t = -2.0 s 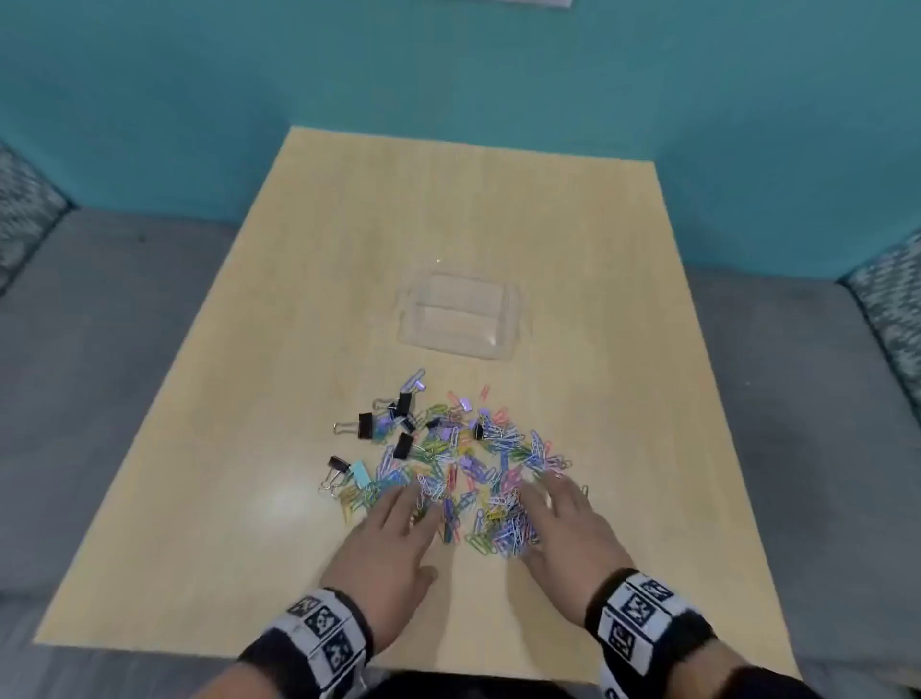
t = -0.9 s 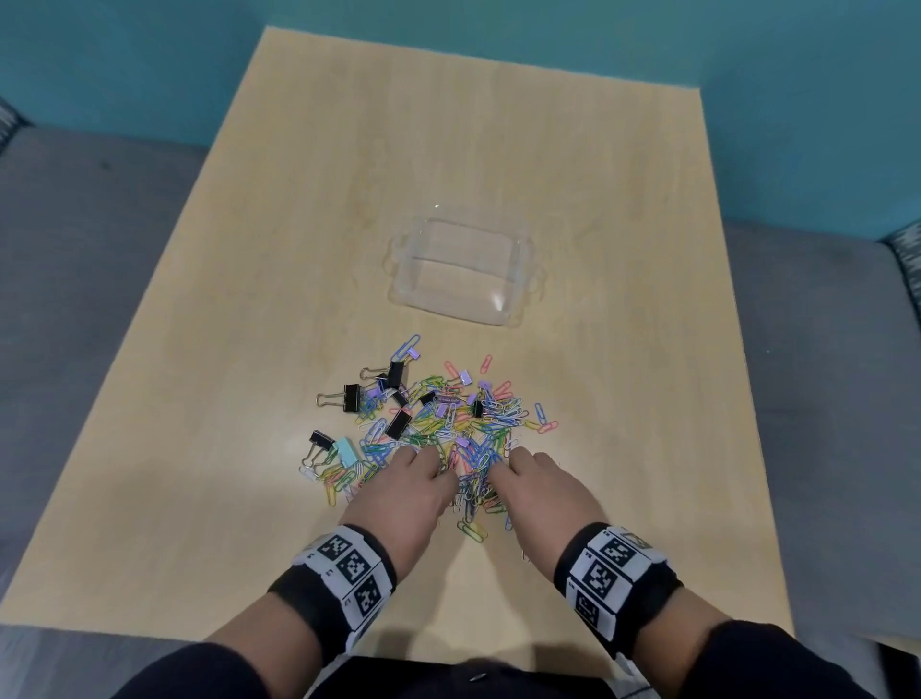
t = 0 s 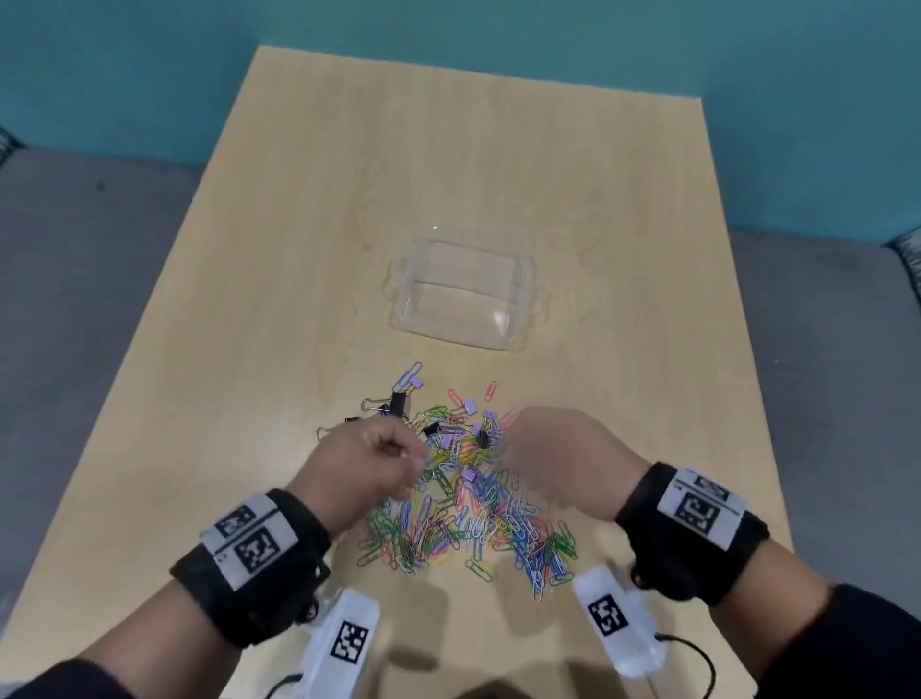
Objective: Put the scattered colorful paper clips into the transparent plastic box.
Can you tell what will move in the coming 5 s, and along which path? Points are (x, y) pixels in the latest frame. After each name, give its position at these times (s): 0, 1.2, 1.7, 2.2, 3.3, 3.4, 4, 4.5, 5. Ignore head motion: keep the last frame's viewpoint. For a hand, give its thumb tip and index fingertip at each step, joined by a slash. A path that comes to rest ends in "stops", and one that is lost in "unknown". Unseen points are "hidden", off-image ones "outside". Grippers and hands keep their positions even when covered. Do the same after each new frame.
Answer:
colorful paper clips: (468, 504) (458, 492) (460, 486) (464, 493) (474, 497) (474, 497) (466, 499) (463, 513) (463, 504)
left hand: (418, 470)/(420, 463) (422, 616)/(416, 528) (410, 543)/(441, 519) (397, 560)/(426, 544) (412, 307)/(421, 291) (406, 389)/(413, 371) (453, 588)/(432, 521) (421, 603)/(403, 531) (453, 585)/(430, 494)
right hand: (507, 461)/(516, 460) (507, 586)/(526, 503) (524, 544)/(493, 513) (515, 530)/(512, 531) (537, 313)/(535, 295) (557, 384)/(553, 360) (541, 487)/(530, 432) (519, 557)/(541, 486) (482, 581)/(499, 496)

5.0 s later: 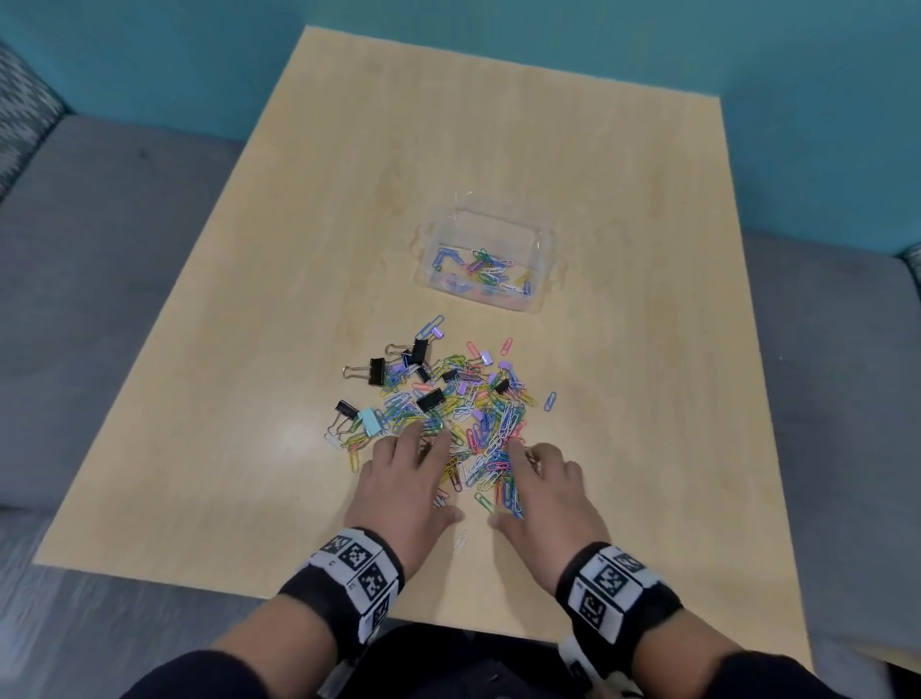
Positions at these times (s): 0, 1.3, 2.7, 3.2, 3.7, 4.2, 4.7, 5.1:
teal binder clip: (370, 421) (370, 421) (370, 421) hidden hidden hidden (343, 397) (320, 392)
medium black binder clip: (347, 411) (347, 411) (347, 411) (340, 411) (333, 412) (325, 412) (301, 410) (301, 410)
left hand: (464, 515)/(447, 432) (435, 449)/(443, 438) (438, 490)/(417, 437) (350, 446)/(357, 422) (389, 427)/(367, 416) (335, 374)/(334, 376) (416, 478)/(386, 428) (385, 476)/(367, 434)
right hand: (491, 512)/(511, 438) (521, 452)/(529, 449) (543, 497)/(547, 447) (543, 531)/(541, 481) (540, 537)/(537, 491) stops

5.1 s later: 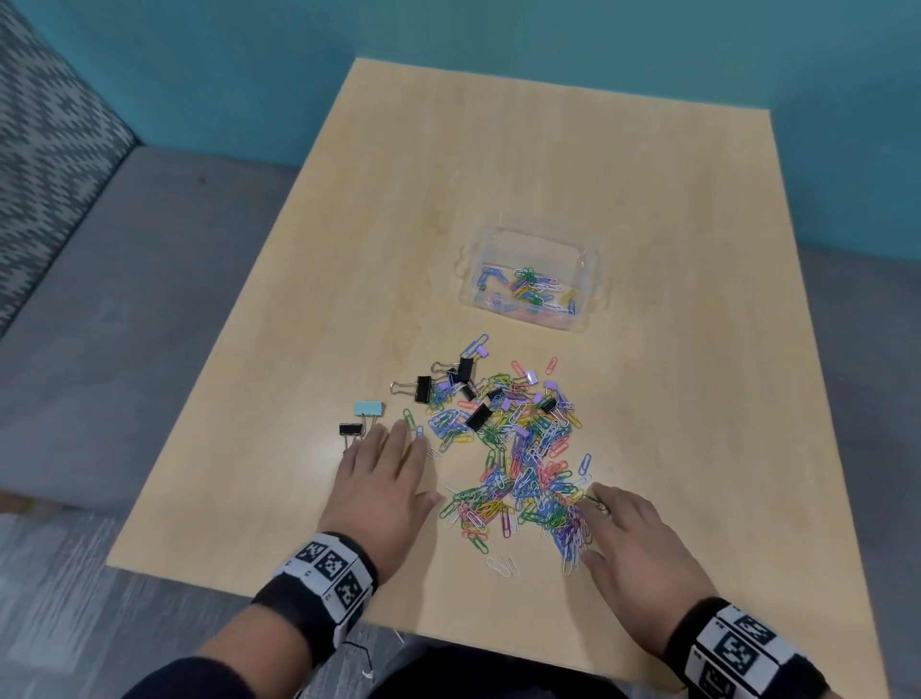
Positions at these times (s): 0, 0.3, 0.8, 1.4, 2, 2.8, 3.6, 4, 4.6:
colorful paper clips: (518, 468) (518, 468) (512, 470) (514, 460) (519, 461) (524, 468) (544, 493) (544, 493) (504, 480)
left hand: (433, 495)/(413, 452) (433, 529)/(408, 477) (467, 531)/(453, 475) (489, 514)/(468, 464) (509, 519)/(495, 470) (509, 496)/(499, 474) (529, 431)/(525, 433) (515, 437)/(518, 438) (494, 525)/(480, 466)
right hand: (590, 562)/(585, 520) (594, 569)/(586, 522) (557, 564)/(550, 499) (539, 513)/(542, 454) (538, 515)/(538, 460) (554, 518)/(538, 468) (576, 516)/(561, 477) (579, 518)/(564, 483) (523, 505)/(524, 448)

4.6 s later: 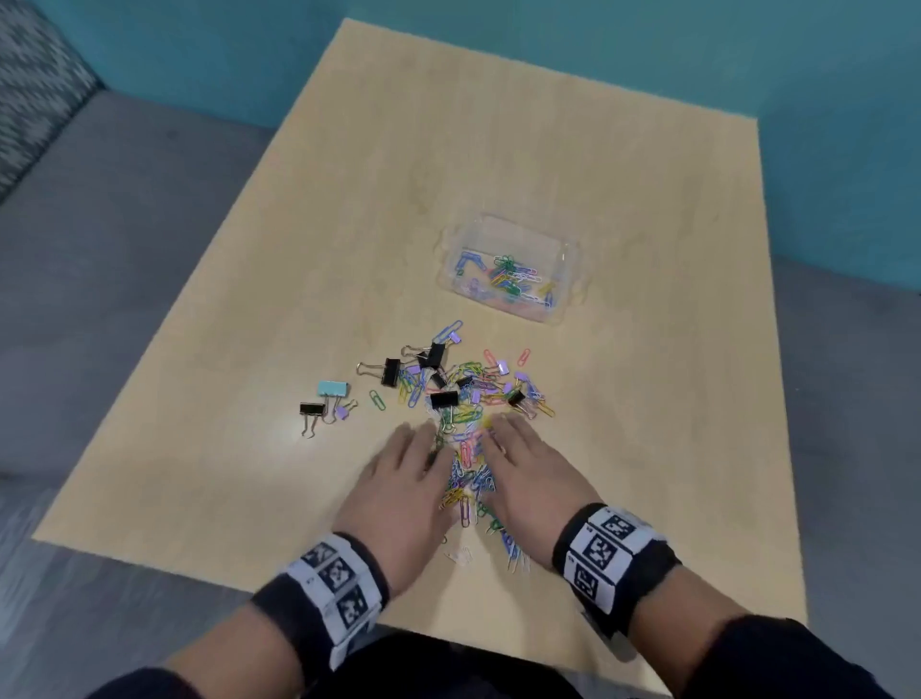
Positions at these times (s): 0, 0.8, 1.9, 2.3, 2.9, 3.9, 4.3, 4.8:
left hand: (454, 514)/(444, 454) (450, 479)/(464, 454) (477, 341)/(472, 333) (503, 246)/(497, 232) (435, 484)/(440, 455) (430, 508)/(422, 451) (453, 509)/(455, 433) (432, 480)/(442, 470)
right hand: (485, 495)/(491, 438) (499, 491)/(487, 449) (527, 342)/(532, 341) (545, 254)/(546, 244) (547, 463)/(544, 410) (528, 472)/(554, 419) (493, 537)/(522, 448) (510, 489)/(498, 468)

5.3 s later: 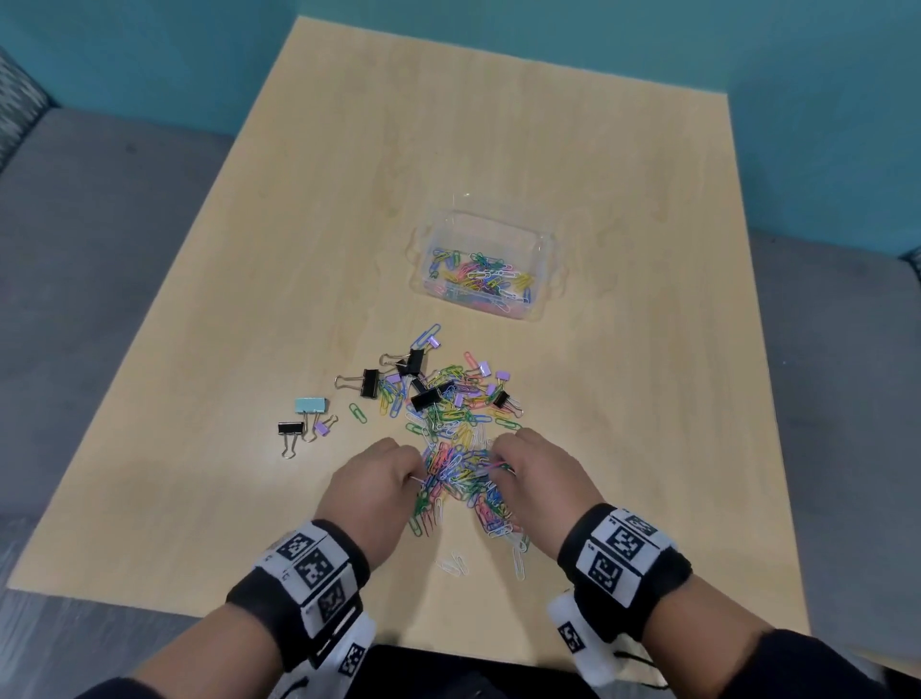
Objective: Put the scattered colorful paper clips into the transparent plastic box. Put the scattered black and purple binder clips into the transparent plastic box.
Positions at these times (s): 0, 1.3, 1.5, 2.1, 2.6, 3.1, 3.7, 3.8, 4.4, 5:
large black binder clip: (414, 362) (414, 362) (414, 362) (414, 362) (414, 362) (414, 362) (414, 362) (415, 361) (416, 358) (396, 333)
left hand: (407, 480)/(420, 484) (404, 588)/(425, 582) (421, 548)/(445, 539) (448, 501)/(450, 432) (412, 505)/(430, 478) (416, 474)/(429, 469) (446, 289)/(445, 278) (462, 250)/(463, 241) (371, 362)/(401, 356) (351, 377)/(384, 343)
right hand: (497, 468)/(495, 470) (484, 605)/(468, 612) (454, 569)/(435, 568) (460, 498)/(468, 431) (509, 494)/(488, 477) (500, 466)/(501, 468) (512, 305)/(516, 304) (511, 265)/(516, 265) (487, 376)/(454, 336) (502, 372)/(474, 333)

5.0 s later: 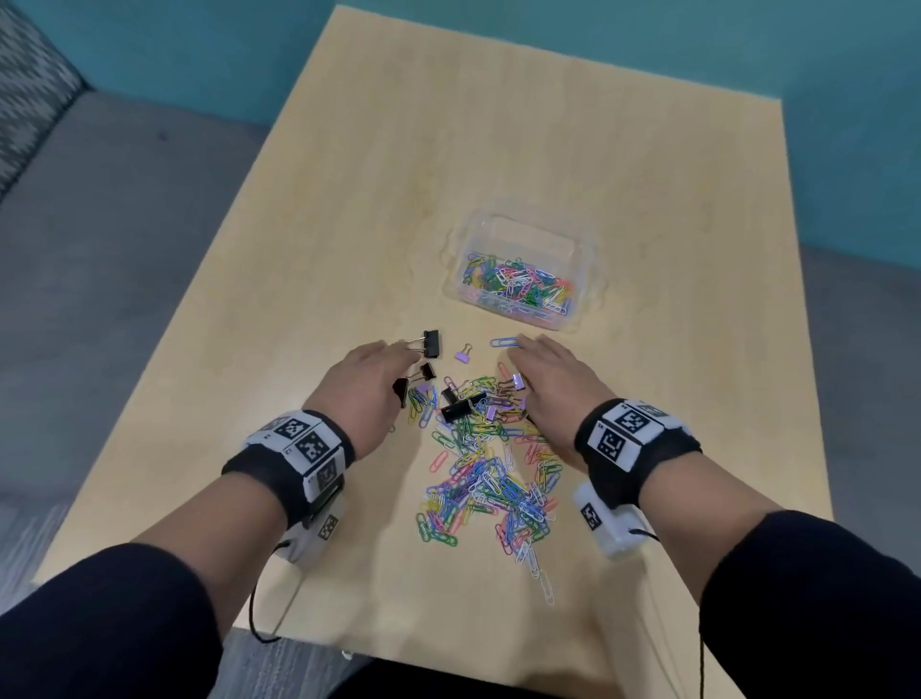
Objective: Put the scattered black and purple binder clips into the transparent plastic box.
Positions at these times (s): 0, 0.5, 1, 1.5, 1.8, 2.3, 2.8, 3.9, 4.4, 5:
colorful paper clips: (486, 490) (486, 490) (486, 490) (500, 489) (503, 489) (503, 489) (493, 483) (467, 492) (500, 448) (500, 448)
small black binder clip: (535, 415) (535, 415) (535, 415) (562, 432) (560, 433) (566, 436) (588, 416) stops
left hand: (382, 387)/(416, 353) (416, 430)/(440, 398) (429, 470)/(448, 436) (436, 530)/(460, 490) (429, 536)/(455, 495) (421, 541)/(445, 504) (468, 559)/(472, 501) (437, 442)/(434, 424) (343, 499)/(352, 466) (355, 452)/(381, 409)
right hand: (538, 389)/(510, 346) (550, 389)/(540, 361) (549, 527)/(560, 484) (548, 504)/(551, 483) (594, 491)/(573, 446) (584, 456)/(586, 447) (510, 522)/(519, 462) (495, 506)/(497, 456) (435, 515)/(430, 462) (407, 527)/(422, 470)

